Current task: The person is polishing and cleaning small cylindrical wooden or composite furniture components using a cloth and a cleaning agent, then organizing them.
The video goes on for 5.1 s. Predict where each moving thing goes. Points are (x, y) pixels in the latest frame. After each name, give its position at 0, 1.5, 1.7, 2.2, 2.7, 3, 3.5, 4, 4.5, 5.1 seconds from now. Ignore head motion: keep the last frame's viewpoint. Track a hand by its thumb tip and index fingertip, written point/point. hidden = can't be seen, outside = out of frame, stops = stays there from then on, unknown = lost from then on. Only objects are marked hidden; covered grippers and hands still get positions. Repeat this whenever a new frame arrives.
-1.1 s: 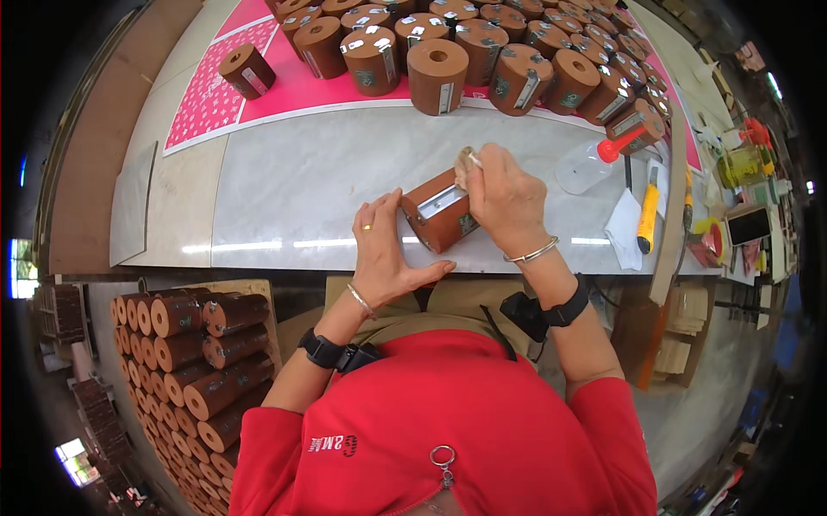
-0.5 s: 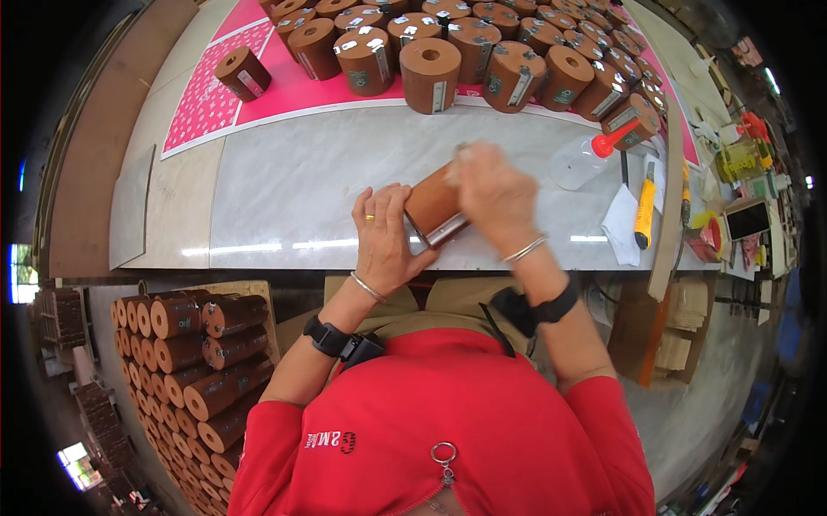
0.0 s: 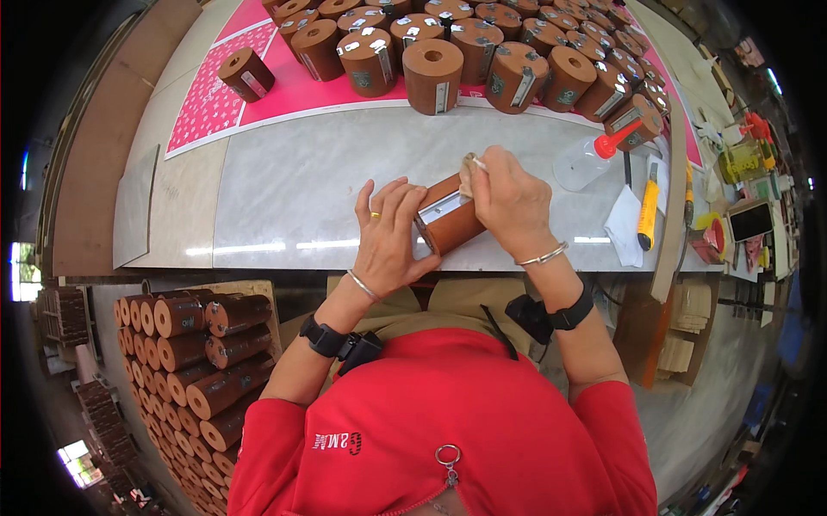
brown wooden cylinder with metal fittings: (448, 214) (387, 183) (384, 183) (380, 183) (393, 173) (403, 171) (406, 191) (406, 190) (420, 186) (411, 183)
small beige cloth: (468, 177) (490, 196) (485, 195) (485, 195) (375, 187) (361, 185) (386, 154) (396, 183) (423, 193) (403, 210)
left hand: (439, 254)/(419, 185) (400, 213)/(364, 144) (398, 211)/(360, 144) (403, 214)/(353, 142) (413, 217)/(376, 165) (422, 220)/(386, 167) (430, 220)/(387, 162) (435, 223)/(396, 163) (437, 222)/(396, 161) (433, 212)/(398, 162)
right hand: (466, 178)/(474, 175) (492, 187)/(503, 190) (488, 188)/(499, 190) (488, 192)/(497, 192) (382, 197)/(394, 191) (368, 183)/(378, 180) (387, 152)/(400, 151) (399, 184)/(403, 174) (420, 183)/(429, 180) (406, 204)/(416, 199)

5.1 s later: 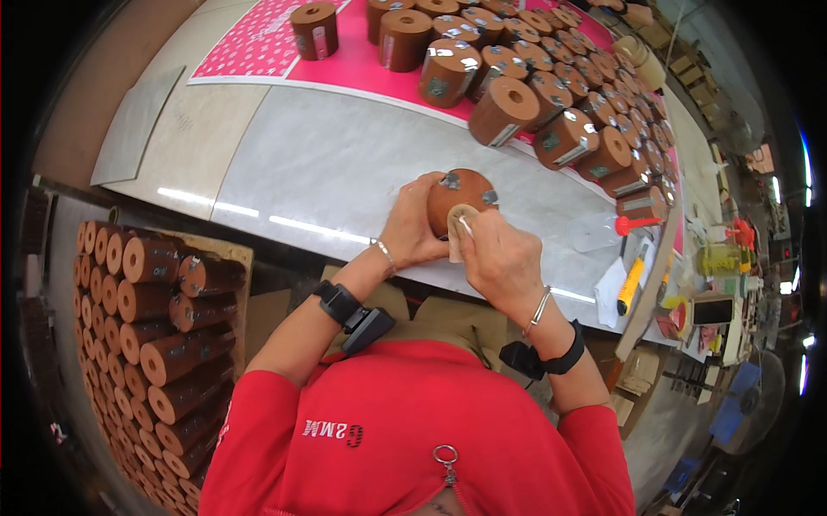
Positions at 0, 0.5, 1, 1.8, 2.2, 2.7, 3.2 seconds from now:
brown wooden cylinder with metal fittings: (461, 204) (487, 198) (472, 201) (461, 204) (393, 202) (174, 289) (173, 274)
small beige cloth: (459, 228) (482, 214) (455, 221) (513, 272) stops
left hand: (474, 237)/(458, 180) (492, 242)/(472, 179) (471, 252)/(458, 176) (466, 247)/(444, 174) (396, 249)/(360, 180) (174, 315)/(164, 265) (180, 321)/(171, 270)
right hand: (464, 224)/(475, 224) (476, 203)/(484, 200) (457, 213)/(467, 220) (524, 262)/(527, 264) (518, 262)/(521, 260) (526, 260)/(528, 257) (529, 263)/(530, 260)

